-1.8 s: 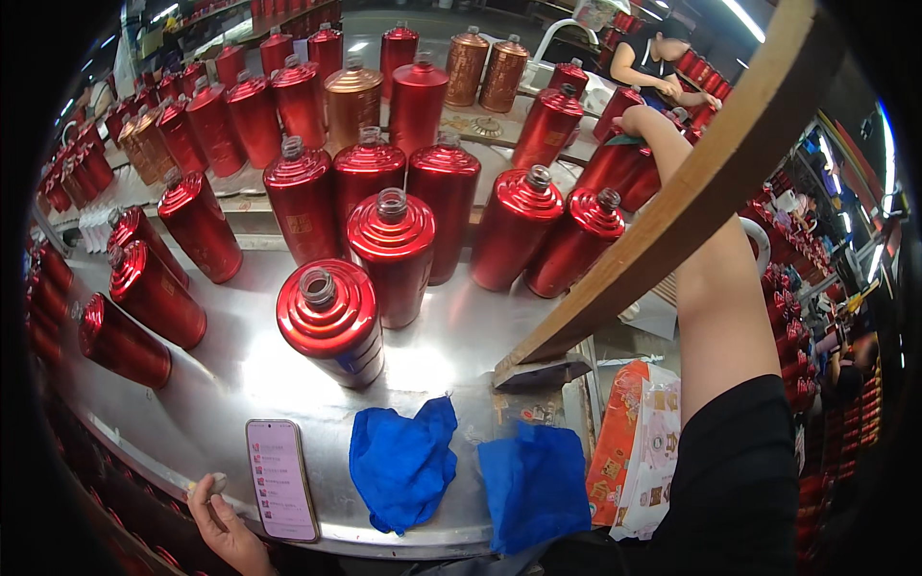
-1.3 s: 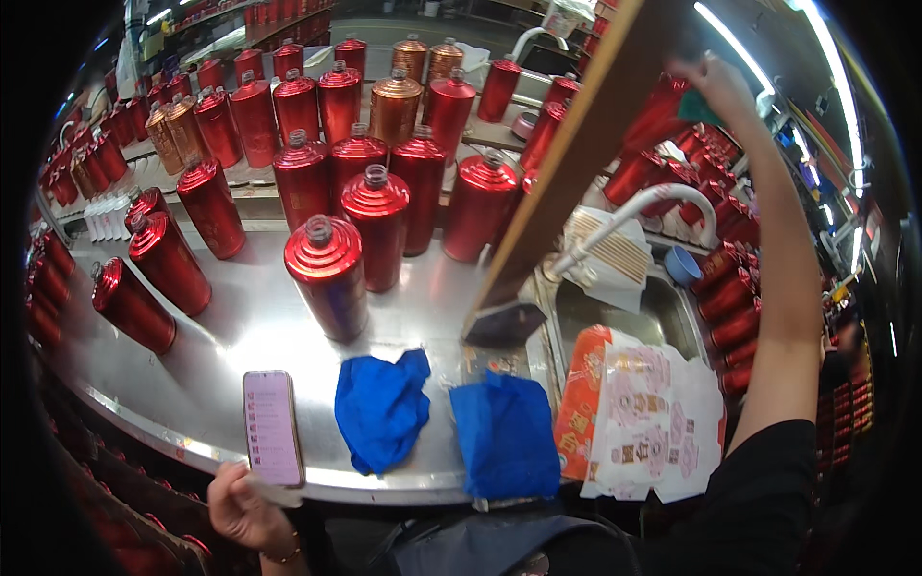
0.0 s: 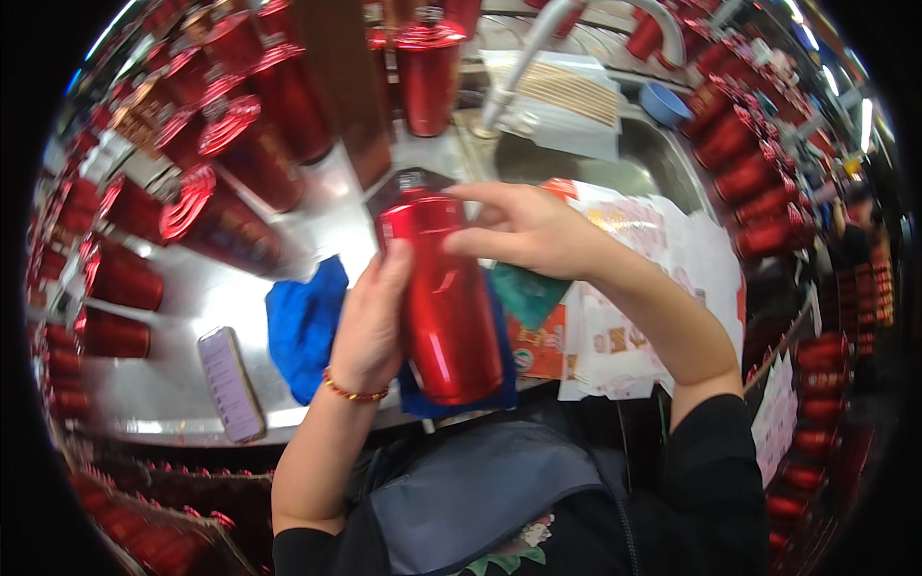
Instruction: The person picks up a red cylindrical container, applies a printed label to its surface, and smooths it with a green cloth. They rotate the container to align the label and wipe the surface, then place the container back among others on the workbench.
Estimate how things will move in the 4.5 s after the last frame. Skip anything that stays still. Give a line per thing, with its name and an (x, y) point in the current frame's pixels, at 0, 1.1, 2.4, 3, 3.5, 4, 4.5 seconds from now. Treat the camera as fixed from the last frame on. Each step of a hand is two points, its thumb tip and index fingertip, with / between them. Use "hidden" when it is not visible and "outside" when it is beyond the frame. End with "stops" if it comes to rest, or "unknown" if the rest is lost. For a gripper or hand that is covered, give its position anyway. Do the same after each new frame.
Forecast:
red cylindrical bottle: (442, 295) (423, 295) (439, 288) (429, 299) (434, 302) stops
green scraper: (527, 292) (623, 190) (586, 254) (585, 357) (521, 312) (509, 302) (509, 294)
clear label with gold characters: hidden (560, 211) (504, 255) (506, 327) (459, 300) (452, 295) (450, 293)
left hand: (386, 238)/(437, 238) (359, 251)/(403, 243) (398, 271)/(394, 234) (474, 382)/(445, 381) (449, 342)/(420, 345) (435, 337)/(407, 327) (463, 345)/(382, 272)
right hand: (452, 246)/(444, 198) (587, 179)/(592, 170) (514, 194)/(505, 190) (509, 295)/(494, 279) (460, 250)/(440, 229) (452, 245)/(446, 226) (448, 235)/(442, 220)

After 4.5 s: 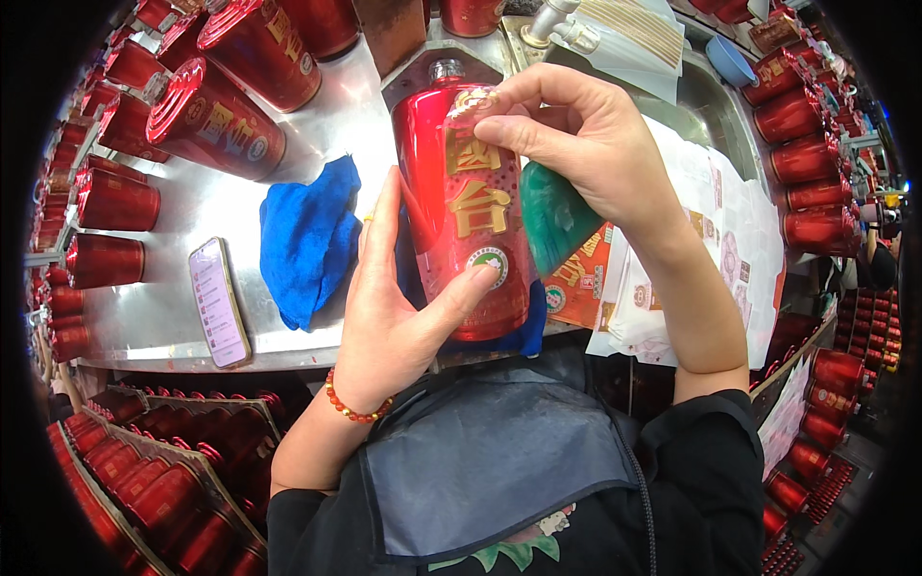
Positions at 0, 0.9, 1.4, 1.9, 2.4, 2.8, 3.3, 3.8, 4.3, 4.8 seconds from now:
green scraper: (555, 216) (556, 211) (557, 190) (557, 189) (555, 179) (543, 175) (551, 171) (569, 287) (553, 285) (559, 284)
clear label with gold characters: (480, 206) (488, 199) (492, 182) (486, 187) (482, 195) (479, 193) (485, 186) (487, 191) (470, 198) (470, 198)
left hand: (488, 272)/(399, 176) (502, 283)/(415, 173) (485, 239)/(420, 163) (442, 246)/(421, 178) (435, 246)/(416, 188) (421, 249)/(408, 194) (419, 244)/(413, 197) (417, 238)/(412, 191) (466, 125)/(417, 95) (456, 124)/(410, 97)
right hand: (487, 132)/(480, 115) (491, 136)/(486, 115) (497, 119)/(508, 112) (493, 117)/(503, 108) (484, 112)/(475, 102) (477, 100)/(475, 92) (489, 83)/(479, 69) (491, 218)/(513, 124) (470, 225)/(483, 125) (476, 223)/(486, 126)

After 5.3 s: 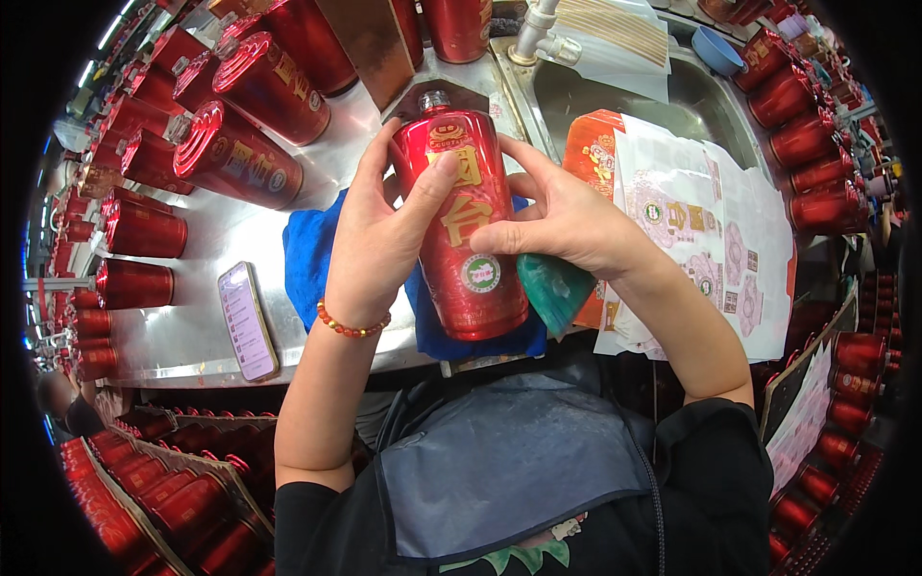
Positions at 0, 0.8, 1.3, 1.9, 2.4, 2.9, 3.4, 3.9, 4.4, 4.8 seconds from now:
green scraper: (555, 291) (563, 274) (569, 345) (568, 345) (560, 250) (593, 310) (582, 332) (584, 333) (583, 333) (582, 319)
clear label with gold characters: (467, 216) (468, 213) (470, 207) (468, 210) (464, 214) (477, 208) (478, 201) (483, 201) (478, 203) (468, 202)
left hand: (451, 156)/(408, 125) (430, 136)/(417, 125) (468, 284)/(410, 202) (461, 276)/(417, 200) (430, 189)/(420, 150) (425, 259)/(410, 209) (423, 255)/(417, 205) (428, 253)/(422, 203) (449, 255)/(422, 203) (429, 246)/(424, 196)
right hand: (472, 241)/(482, 144) (481, 208)/(488, 144) (499, 304)/(505, 188) (499, 310)/(500, 190) (498, 177)/(477, 171) (522, 246)/(511, 191) (511, 286)/(511, 196) (516, 289)/(514, 195) (514, 292)/(513, 197) (513, 270)/(506, 194)

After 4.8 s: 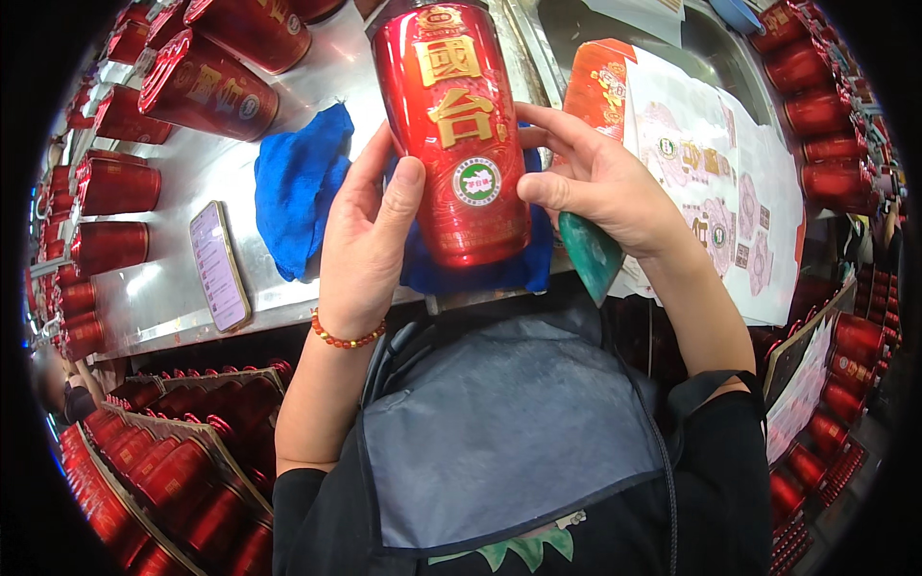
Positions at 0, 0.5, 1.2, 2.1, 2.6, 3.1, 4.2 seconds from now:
green scraper: (591, 253) (578, 255) (564, 167) (508, 9) outside outside (550, 85)
clear label with gold characters: (462, 115) (450, 116) (460, 132) (466, 136) (468, 138) (467, 141) (461, 134)
left hand: (414, 159)/(411, 111) (399, 162)/(407, 117) (458, 203)/(378, 108) (435, 61)/(393, 38) (438, 66)/(399, 35) (438, 68)/(395, 38) (519, 303)/(377, 102)
right hand: (513, 190)/(506, 113) (507, 179)/(492, 120) (564, 162)/(554, 109) (493, 4)/outside outside (467, 3)/outside (531, 64)/(536, 62)

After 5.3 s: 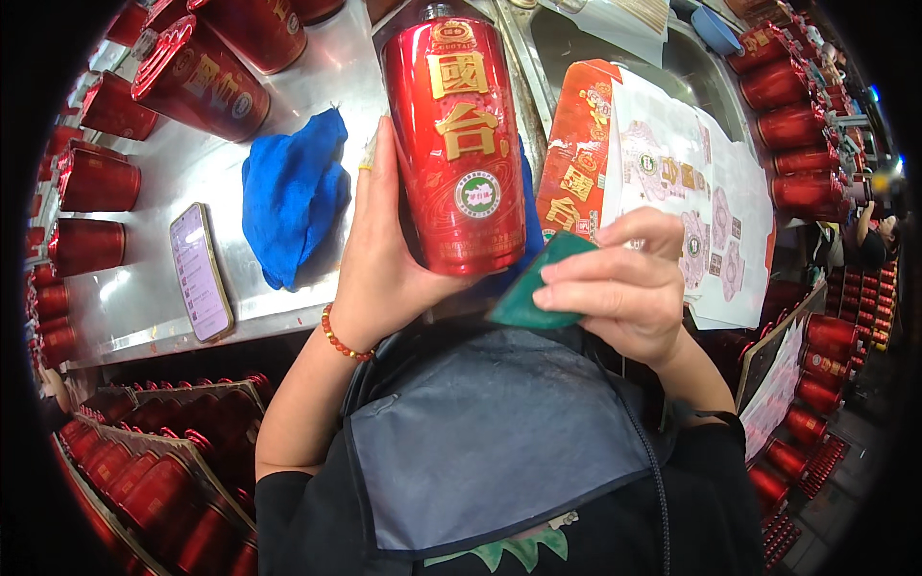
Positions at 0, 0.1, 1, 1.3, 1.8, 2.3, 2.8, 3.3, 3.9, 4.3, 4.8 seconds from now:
green scraper: (545, 288) (559, 272) (486, 249) (481, 221) (464, 328) (505, 190) (485, 232) (542, 7) (482, 61) (473, 68) (473, 72)
clear label with gold characters: (467, 132) (469, 131) (506, 129) (513, 120) (505, 133) (502, 133) (515, 132) (488, 152) stops
left hand: (490, 254)/(389, 109) (493, 252)/(390, 107) (483, 237)/(404, 130) (484, 237)/(409, 136) (485, 259)/(404, 146) (480, 262)/(402, 146) (481, 255)/(411, 153) (475, 271)/(409, 166) (477, 268)/(412, 165) unknown
right hand: (565, 290)/(547, 276) (574, 274)/(565, 247) (534, 297)/(479, 252) (530, 269)/(485, 222) (513, 293)/(472, 273) (531, 212)/(493, 175) (525, 289)/(473, 244) (514, 42)/(510, 22) (484, 72)/(468, 39) (465, 75)/(455, 44) (499, 81)/(465, 40)

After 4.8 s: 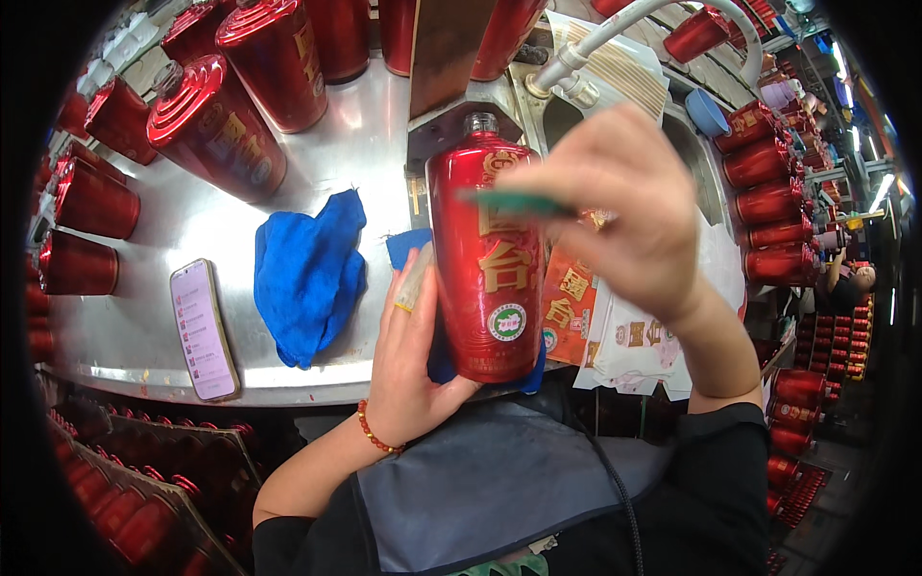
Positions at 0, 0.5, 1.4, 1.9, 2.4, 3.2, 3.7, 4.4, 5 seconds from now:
green scraper: (519, 203) (555, 166) (656, 326) (658, 328) (528, 344) (568, 296) (520, 370) (577, 315) (560, 192)
clear label with gold characters: (504, 264) (496, 263) (496, 263) (496, 263) (496, 263) (466, 242) (527, 242) (504, 254) (486, 276)
crumpled blue cloth: (308, 276) (308, 276) (487, 222) (508, 408) (317, 280) stops
left hand: (482, 357)/(436, 263) (439, 369)/(366, 240) (529, 282)/(565, 246) (521, 457)/(538, 433) (487, 374)/(407, 235) (494, 346)/(423, 216) (488, 336)/(448, 236) (497, 352)/(419, 231) (493, 370)/(420, 244)
right hand: (538, 211)/(518, 174) (567, 134)/(562, 119) (635, 344)/(651, 316) (645, 336)/(659, 308) (566, 340)/(559, 320) (580, 284)/(582, 256) (552, 364)/(538, 348) (554, 334)/(552, 314) (561, 177)/(563, 148)

